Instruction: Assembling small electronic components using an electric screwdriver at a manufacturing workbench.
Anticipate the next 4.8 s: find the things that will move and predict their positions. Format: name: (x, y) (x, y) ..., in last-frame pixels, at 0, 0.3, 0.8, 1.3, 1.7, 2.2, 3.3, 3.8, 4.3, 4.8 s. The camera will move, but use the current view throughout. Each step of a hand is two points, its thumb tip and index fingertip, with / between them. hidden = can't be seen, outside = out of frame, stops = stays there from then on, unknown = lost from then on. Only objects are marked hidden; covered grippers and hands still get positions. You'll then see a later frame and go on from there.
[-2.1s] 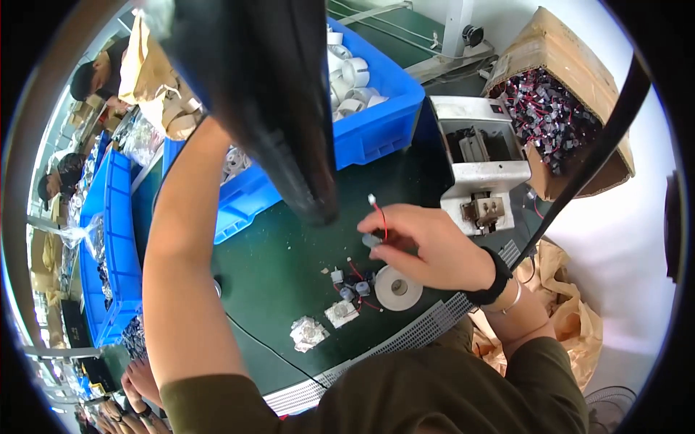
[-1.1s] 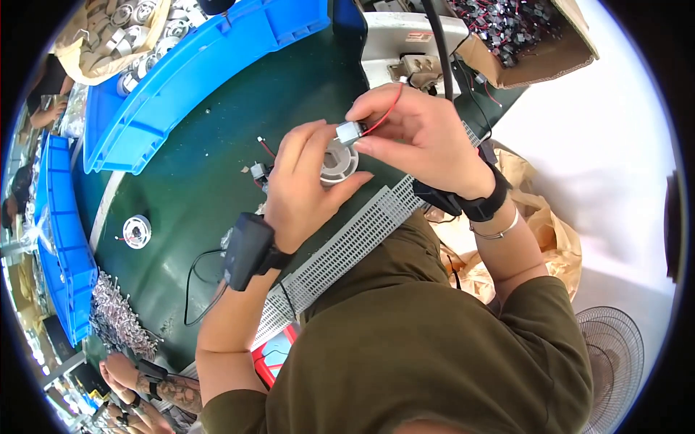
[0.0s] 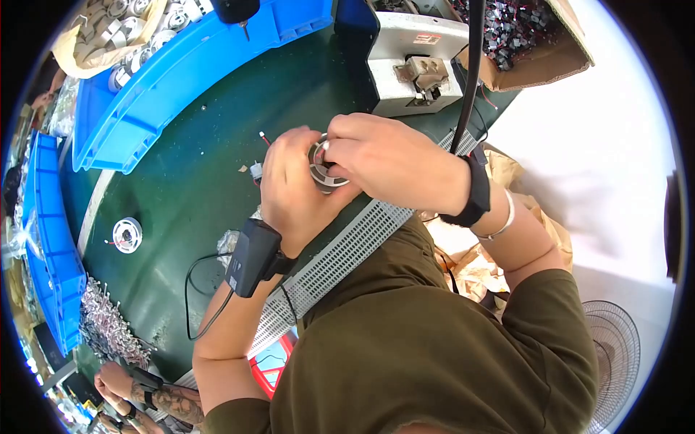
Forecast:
black electric screwdriver: (236, 11) (308, 4) (435, 27) (461, 56) (481, 76) (409, 75) (434, 74) (445, 76) (470, 84) (486, 71)
left hand: (352, 181)/(317, 137) (336, 192)/(331, 163) (327, 187)/(324, 161) (317, 194)/(316, 166) (321, 191)/(319, 165) (336, 184)/(331, 160) (339, 188)/(333, 162) stops

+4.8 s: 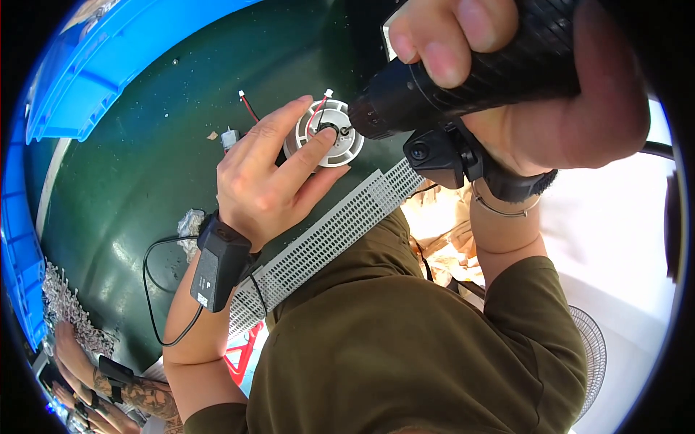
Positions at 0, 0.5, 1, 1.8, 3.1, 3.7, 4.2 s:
black electric screwdriver: (503, 67) (518, 59) (534, 53) outside hidden hidden hidden
round white plastic housing: (329, 133) (331, 132) (331, 129) (83, 150) hidden (80, 211) (80, 211)
round white plastic housing: hidden hidden hidden hidden hidden (274, 108) (315, 137)
small motor with red and black wires: (327, 132) (329, 130) (329, 129) (79, 155) hidden (77, 212) (77, 212)
small motor with red and black wires: hidden hidden hidden hidden (297, 79) (367, 49) (325, 131)
left hand: (331, 165)/(327, 134) (332, 166)/(328, 136) (331, 161)/(328, 132) (92, 156)/(65, 150) unknown

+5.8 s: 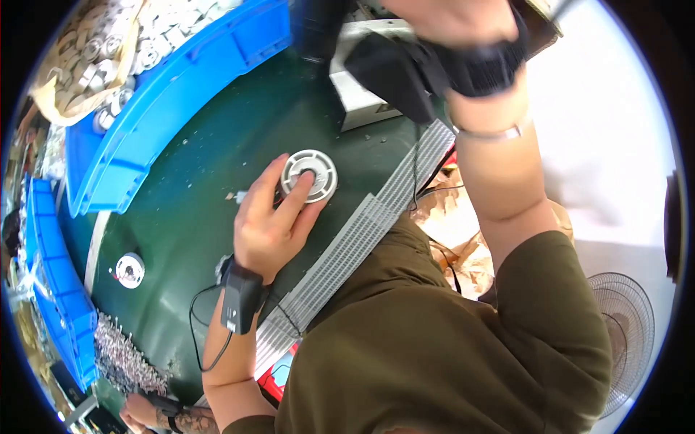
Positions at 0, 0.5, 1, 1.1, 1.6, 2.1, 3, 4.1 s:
black electric screwdriver: (320, 27) (410, 56) (425, 66) (434, 72) (371, 86) (380, 83) (395, 54) (232, 18)
round white plastic housing: (308, 177) (290, 190) (291, 189) (291, 188) (305, 176) (309, 176) (309, 176) (119, 295)
small motor with red and black wires: (307, 176) (288, 190) (289, 188) (290, 187) (305, 175) (307, 176) (308, 175) (119, 295)
small motor with red and black wires: (241, 197) (241, 197) (241, 197) (241, 197) (241, 197) (241, 197) (241, 197) (209, 184)
left hand: (311, 200)/(307, 176) (295, 209)/(294, 181) (297, 208)/(294, 182) (299, 205)/(295, 180) (311, 200)/(303, 179) (311, 202)/(305, 178) (316, 200)/(305, 178) (209, 195)/(198, 179)

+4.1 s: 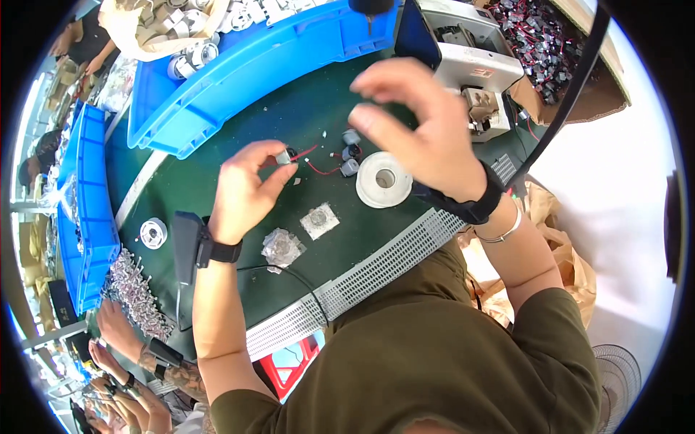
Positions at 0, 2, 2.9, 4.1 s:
black electric screwdriver: (371, 8) (371, 8) (371, 8) (522, 75)
round white plastic housing: hidden (400, 184) (378, 186) (367, 182)
small motor with red and black wires: (286, 156) (424, 161) (379, 181) (360, 184)
left hand: (285, 166)/(278, 148) (388, 184)/(385, 162) (400, 203)/(382, 150) (377, 205)/(372, 179)
right hand: (354, 121)/(363, 87) (436, 167)/(425, 148) (391, 193)/(380, 174) (528, 38)/(531, 10)

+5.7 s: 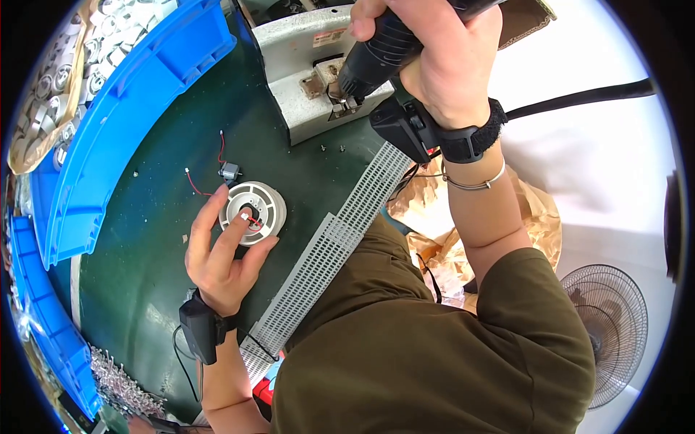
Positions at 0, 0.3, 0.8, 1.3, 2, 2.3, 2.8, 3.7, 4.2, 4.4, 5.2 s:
black electric screwdriver: (386, 49) (394, 56) (315, 96) (328, 84) (349, 27) (302, 42) (231, 37) (83, 51) stops
round white plastic housing: (250, 212) (250, 214) (255, 208) (257, 206) (261, 205) (125, 238) (98, 307) stops
round white plastic housing: hidden hidden hidden hidden hidden hidden hidden (43, 111) (38, 143) (151, 233) (256, 211)
small motor with red and black wires: (249, 213) (248, 212) (254, 208) (255, 208) (259, 207) (124, 240) (98, 311) (98, 311) (98, 311) hidden hidden
small motor with red and black wires: hidden hidden hidden hidden (209, 211) (209, 211) (199, 218) (131, 149) (202, 145) (184, 137) (230, 234)
left hand: (269, 234)/(243, 213) (269, 234)/(243, 213) (280, 230)/(257, 212) (283, 228)/(260, 212) (285, 227)/(259, 210) (143, 235)/(116, 225) (197, 172)/(193, 175) (46, 120)/(46, 111) unknown

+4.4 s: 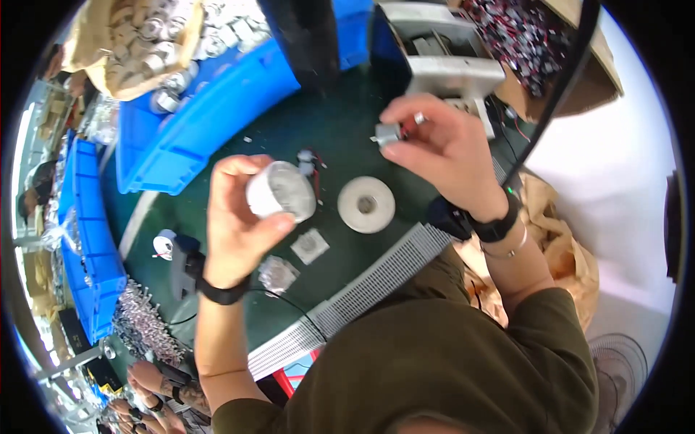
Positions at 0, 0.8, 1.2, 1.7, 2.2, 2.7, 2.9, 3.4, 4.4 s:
black electric screwdriver: (304, 41) (304, 41) (304, 41) (513, 83) (502, 106) (498, 106) (520, 97) (448, 138) (445, 104)
round white plastic housing: (281, 192) (365, 206) (369, 201) (365, 202) (359, 205) (358, 205) (360, 205) (368, 201) (372, 202)
small motor with red and black wires: (389, 133) (369, 212) (368, 208) (372, 205) (376, 204) (373, 202) (375, 203) (372, 205) (367, 204)
left hand: (290, 222)/(258, 159) (381, 227)/(354, 178) (373, 224)/(368, 203) (368, 225)/(364, 206) (362, 225)/(358, 206) (361, 228)/(358, 208) (363, 228)/(358, 208) (375, 224)/(367, 204) (378, 228)/(370, 207)
right hand: (390, 152)/(382, 119) (379, 209)/(365, 202) (280, 2)/outside outside (511, 56)/(511, 13) (491, 76)/(502, 30) (492, 93)/(489, 93) (387, 115)/(409, 100) (349, 158)/(357, 142)

